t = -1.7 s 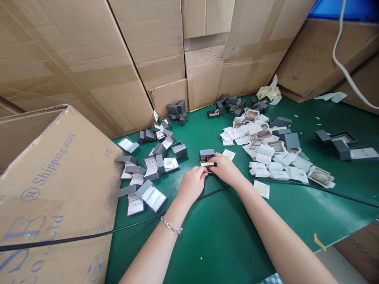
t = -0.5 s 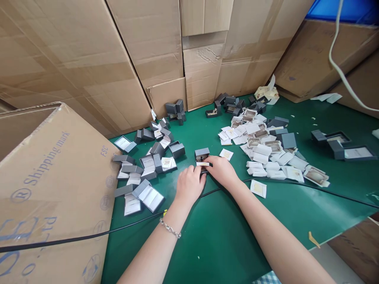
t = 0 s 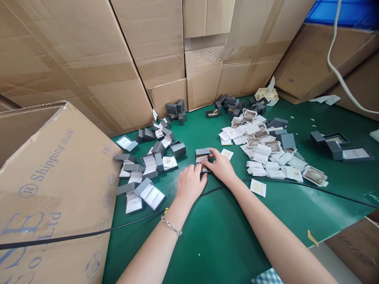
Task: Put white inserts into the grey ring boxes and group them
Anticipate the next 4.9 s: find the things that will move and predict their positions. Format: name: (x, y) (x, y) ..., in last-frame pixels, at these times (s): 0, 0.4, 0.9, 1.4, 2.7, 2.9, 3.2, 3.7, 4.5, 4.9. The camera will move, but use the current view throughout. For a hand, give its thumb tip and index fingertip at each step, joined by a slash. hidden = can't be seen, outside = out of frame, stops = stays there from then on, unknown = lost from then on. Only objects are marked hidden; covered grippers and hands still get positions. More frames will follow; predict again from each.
grey ring box: (203, 160) (204, 161) (208, 164) (205, 164) (203, 163) (203, 164) (205, 164) (205, 163) (208, 165) (212, 168)
white folded insert: (201, 160) (203, 162) (205, 164) (204, 163) (203, 162) (202, 161) (204, 162) (204, 163) (206, 164) (210, 167)
white square lid insert: (227, 155) (227, 155) (227, 155) hidden (213, 153) (210, 151) (210, 154) (206, 156) (207, 158) (212, 160)
left hand: (204, 174)/(201, 166) (205, 175)/(203, 170) (205, 178)/(205, 175) (205, 176)/(208, 174) (200, 175)/(202, 171) (200, 175)/(202, 171) (200, 176)/(204, 172) (201, 176)/(205, 173) (201, 178)/(206, 175) (203, 180)/(209, 179)
right hand: (204, 161)/(206, 152) (202, 158)/(207, 158) (205, 156)/(208, 161) (212, 156)/(213, 151) (220, 157)/(213, 155) (214, 157)/(211, 153) (215, 156)/(210, 147) (212, 158)/(209, 158) (209, 159)/(212, 161) (211, 159)/(215, 162)

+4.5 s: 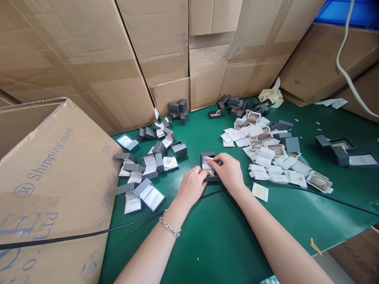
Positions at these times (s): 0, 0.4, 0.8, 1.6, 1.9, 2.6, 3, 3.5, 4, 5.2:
grey ring box: (209, 166) (214, 170) (205, 165) (199, 159) (199, 158) stops
white folded insert: (207, 166) (212, 169) (203, 164) (198, 158) stops
white ring cushion insert: hidden hidden hidden hidden (259, 150) (205, 161) (203, 161) (205, 163) (201, 167) (201, 162)
left hand: (202, 179)/(207, 177) (203, 182)/(209, 181) (201, 177)/(204, 174) (201, 171)/(201, 167) (199, 171)/(200, 163) (204, 172)/(205, 172) (200, 169)/(206, 166) (195, 165)/(200, 164) (197, 162)/(202, 160) (191, 162)/(194, 160)
right hand: (210, 160)/(213, 163) (212, 161)/(216, 164) (213, 156)/(214, 149) (254, 152)/(261, 143) (256, 153)/(260, 144) (204, 165)/(205, 158) (206, 170)/(201, 154) (208, 171)/(204, 157) (205, 174)/(200, 162) (207, 164)/(200, 155)

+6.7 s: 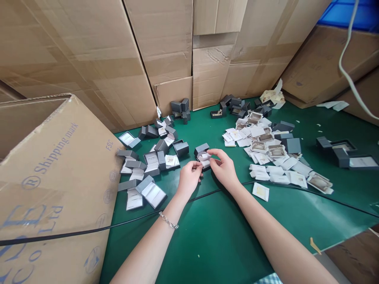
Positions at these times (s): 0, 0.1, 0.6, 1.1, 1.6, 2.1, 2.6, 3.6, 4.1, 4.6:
grey ring box: (203, 157) (205, 158) (209, 159) (209, 159) (211, 159) (206, 159) (202, 161) stops
white ring cushion insert: (204, 160) (205, 160) (208, 163) (207, 163) (208, 164) (202, 163) (201, 165) (203, 166) (202, 167) (203, 169)
left hand: (201, 166)/(203, 167) (202, 167)/(204, 168) (206, 169)/(208, 169) (209, 171)/(210, 169) (210, 175)/(211, 174) (202, 168)/(200, 166) (201, 168)/(197, 162) (197, 163)/(200, 163) stops
right hand: (212, 160)/(206, 154) (213, 160)/(207, 153) (210, 161)/(207, 157) (210, 160)/(205, 159) (210, 161)/(205, 161) (208, 163)/(202, 160) (209, 162)/(206, 162) (208, 162)/(207, 160) (205, 163)/(201, 161) (205, 163)/(201, 162)

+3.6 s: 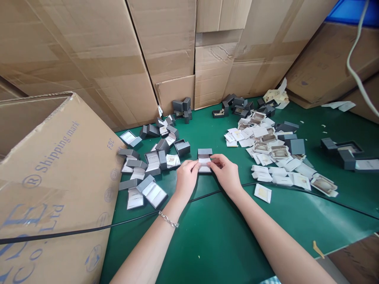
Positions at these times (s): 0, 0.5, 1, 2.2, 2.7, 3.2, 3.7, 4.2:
left hand: (198, 163)/(201, 163) (199, 164)/(201, 164) (200, 165)/(202, 164) (202, 165)/(201, 166) (202, 166)/(203, 165) (202, 168)/(202, 168) (203, 172)/(204, 167) (202, 173)/(204, 172)
right hand: (209, 162)/(208, 160) (206, 163)/(203, 161) (207, 163)/(202, 162) (207, 164)/(206, 165) (208, 163)/(206, 165) (208, 164)/(208, 167) (211, 172)/(207, 170) (213, 176)/(206, 172)

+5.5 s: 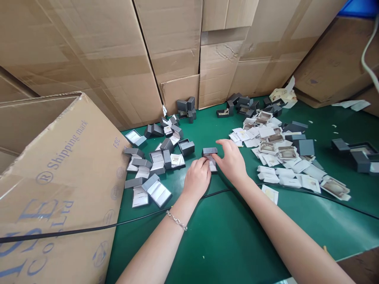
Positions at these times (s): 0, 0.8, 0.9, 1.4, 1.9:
grey ring box: (210, 159) (196, 122) stops
white ring cushion insert: (213, 166) (194, 126) stops
right hand: (215, 152)/(213, 146) (202, 122)/(204, 113) (206, 119)/(208, 111) (180, 113)/(186, 102) (186, 113)/(183, 104)

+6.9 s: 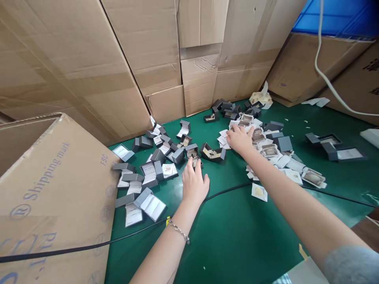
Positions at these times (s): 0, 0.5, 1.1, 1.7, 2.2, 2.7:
grey ring box: (193, 155) (196, 155) (194, 157) (196, 158) (197, 159) (203, 161)
white folded insert: hidden (219, 138) (217, 151) (216, 150) (214, 154) (208, 160)
left hand: (204, 174)/(200, 161) (205, 175)/(202, 165) (201, 168)/(201, 169) (203, 168)/(203, 169) (203, 169)/(205, 169) (202, 173)/(207, 169)
right hand: (230, 137)/(227, 135) (226, 136)/(221, 142) (219, 148)/(220, 149) (221, 148)/(221, 150) (216, 155)/(218, 151) (213, 158)/(211, 157)

